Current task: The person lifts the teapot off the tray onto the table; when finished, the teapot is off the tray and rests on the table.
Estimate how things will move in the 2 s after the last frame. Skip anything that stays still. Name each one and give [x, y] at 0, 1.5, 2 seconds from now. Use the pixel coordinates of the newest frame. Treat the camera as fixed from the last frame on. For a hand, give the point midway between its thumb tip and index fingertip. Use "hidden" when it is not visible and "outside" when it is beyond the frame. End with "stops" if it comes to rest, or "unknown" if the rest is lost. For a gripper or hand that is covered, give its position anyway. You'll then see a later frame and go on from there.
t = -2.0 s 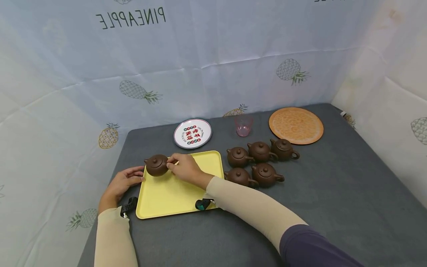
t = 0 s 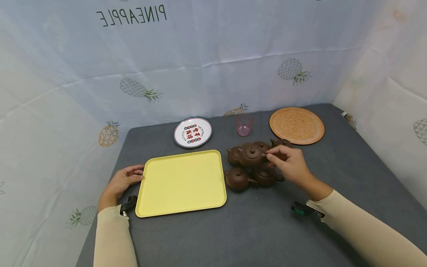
small brown clay teapot: [252, 155] [292, 171] [292, 172]
right hand: [268, 156] [308, 174] [308, 175]

